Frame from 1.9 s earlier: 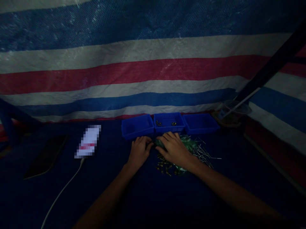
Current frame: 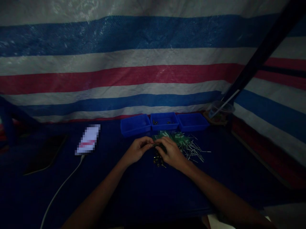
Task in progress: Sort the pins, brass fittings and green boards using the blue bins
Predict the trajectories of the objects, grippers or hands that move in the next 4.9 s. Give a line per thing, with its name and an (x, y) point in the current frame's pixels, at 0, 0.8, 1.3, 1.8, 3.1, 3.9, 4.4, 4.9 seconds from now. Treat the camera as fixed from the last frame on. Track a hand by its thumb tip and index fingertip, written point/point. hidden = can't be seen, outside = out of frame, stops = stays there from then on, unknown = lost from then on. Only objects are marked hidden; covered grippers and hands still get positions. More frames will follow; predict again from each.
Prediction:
green circuit board: hidden hidden hidden (157, 143) (166, 116) (130, 133) stops
green circuit board: hidden hidden hidden hidden hidden (168, 138) (149, 141) (162, 129)
small brass fitting: (154, 144) (183, 110) hidden hidden hidden hidden hidden hidden
left hand: (154, 145)/(154, 145) (150, 142)/(152, 141) (155, 142)/(153, 142) (154, 143)/(154, 144) (145, 140)/(145, 134) (129, 133)/(128, 128) (143, 135)/(151, 137) (156, 150)/(160, 143)
right hand: (157, 147)/(154, 145) (185, 115)/(184, 112) (159, 144)/(160, 139) (160, 135)/(159, 136) (163, 116)/(161, 109) (165, 143)/(165, 137) (156, 147)/(151, 143) (169, 125)/(165, 123)

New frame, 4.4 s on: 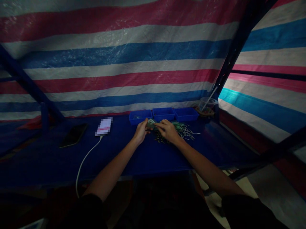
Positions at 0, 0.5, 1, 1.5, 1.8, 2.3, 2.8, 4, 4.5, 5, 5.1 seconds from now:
green circuit board: (151, 124) (161, 113) hidden hidden hidden hidden hidden hidden hidden hidden hidden
green circuit board: hidden hidden hidden (156, 116) (161, 93) hidden hidden hidden hidden hidden hidden
green circuit board: hidden hidden hidden hidden hidden (154, 124) (158, 111) hidden hidden hidden hidden
green circuit board: hidden hidden hidden hidden hidden hidden hidden (161, 119) (171, 104) hidden hidden
left hand: (147, 118)/(153, 122) (156, 128)/(159, 122) (155, 128)/(157, 126) (153, 119)/(156, 118) (156, 124)/(157, 123) (153, 124)/(151, 124) (155, 124)/(155, 122) (157, 120)/(158, 119) (158, 121)/(159, 116) (166, 127)/(167, 126) (163, 124)/(164, 124)
right hand: (157, 127)/(153, 125) (165, 109)/(163, 109) (158, 119)/(157, 114) (157, 118)/(157, 118) (161, 99)/(160, 93) (155, 116)/(155, 119) (163, 108)/(163, 106) (164, 116)/(164, 119) (174, 103)/(173, 102) (157, 109)/(156, 110) (163, 109)/(162, 111)

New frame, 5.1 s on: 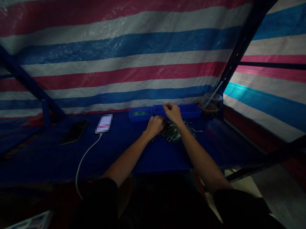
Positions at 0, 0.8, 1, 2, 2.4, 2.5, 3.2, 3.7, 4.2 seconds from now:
small brass fitting: hidden hidden hidden hidden hidden hidden (152, 113) (166, 101) hidden
left hand: (164, 121)/(165, 121) (160, 122)/(160, 121) (159, 124)/(160, 123) (153, 113)/(153, 112) (148, 121)/(151, 120) (150, 124)/(152, 122) (152, 113)/(154, 116) (153, 124)/(156, 121) (152, 121)/(153, 122)
right hand: (163, 105)/(162, 107) (163, 95)/(164, 91) (153, 110)/(155, 104) (164, 101)/(161, 99) (174, 108)/(171, 104) (173, 108)/(170, 105) (155, 114)/(152, 114) (168, 103)/(165, 101) (157, 119)/(157, 116)

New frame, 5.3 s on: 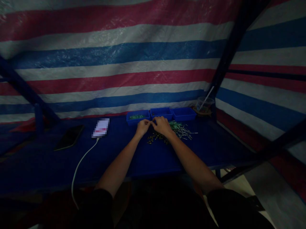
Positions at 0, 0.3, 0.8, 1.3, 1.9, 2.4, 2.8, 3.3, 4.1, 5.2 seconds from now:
small brass fitting: (151, 122) (151, 118) (162, 106) hidden hidden hidden hidden hidden hidden hidden
small brass fitting: hidden hidden hidden hidden hidden hidden hidden hidden (150, 119) (161, 104)
left hand: (151, 122)/(151, 124) (149, 116)/(151, 122) (155, 131)/(158, 129) (154, 129)/(157, 128) (153, 124)/(156, 124) (155, 130)/(156, 129) (151, 121)/(151, 122) (150, 133)/(151, 131) (148, 118)/(150, 122) (154, 125)/(155, 126)
right hand: (152, 123)/(154, 121) (151, 121)/(152, 123) (163, 108)/(165, 109) (157, 118)/(159, 118) (158, 113)/(156, 115) (159, 115)/(161, 114) (153, 123)/(153, 122) (157, 117)/(157, 119) (152, 119)/(152, 119) (161, 107)/(159, 104)

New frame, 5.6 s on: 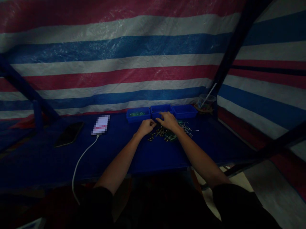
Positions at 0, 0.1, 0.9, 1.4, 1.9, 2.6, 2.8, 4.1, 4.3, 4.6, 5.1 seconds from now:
small brass fitting: hidden hidden hidden hidden hidden hidden hidden (152, 120) (153, 119) (160, 108) hidden
left hand: (155, 124)/(156, 125) (154, 121)/(154, 123) (153, 117)/(152, 119) (157, 125)/(159, 123) (154, 121)/(154, 122) (157, 127)/(157, 128) (155, 120)/(154, 124) (152, 120)/(152, 123) (152, 119)/(152, 122) (152, 127)/(152, 128) (146, 130)/(150, 129)
right hand: (156, 118)/(158, 114) (155, 122)/(154, 118) (155, 119)/(155, 121) (163, 106)/(167, 100) (156, 122)/(155, 121) (161, 114)/(164, 114) (158, 121)/(158, 120) (154, 122)/(154, 121) (154, 121)/(155, 122) (160, 108)/(160, 111) (155, 123)/(154, 120)

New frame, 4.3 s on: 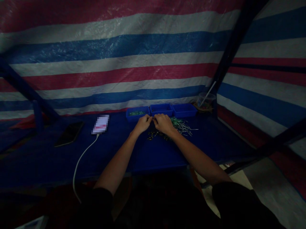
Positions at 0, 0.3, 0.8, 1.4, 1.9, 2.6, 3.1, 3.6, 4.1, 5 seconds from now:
small brass fitting: (153, 117) (159, 106) hidden hidden hidden hidden hidden hidden hidden hidden
small brass fitting: hidden hidden hidden hidden hidden (153, 116) (154, 118) (152, 116) (162, 96) hidden
left hand: (152, 117)/(151, 121) (152, 126)/(151, 126) (145, 128)/(149, 127) (152, 129)/(153, 129) (150, 125)/(151, 125) (151, 118)/(153, 117) (153, 120)/(155, 118) (151, 116)/(152, 121) (153, 133)/(154, 132) (149, 130)/(151, 128)
right hand: (153, 120)/(154, 120) (160, 106)/(159, 109) (154, 122)/(154, 119) (157, 125)/(155, 123) (158, 112)/(157, 113) (153, 116)/(152, 122) (155, 117)/(155, 123) (154, 119)/(153, 119) (165, 100)/(166, 99) (166, 103)/(163, 103)

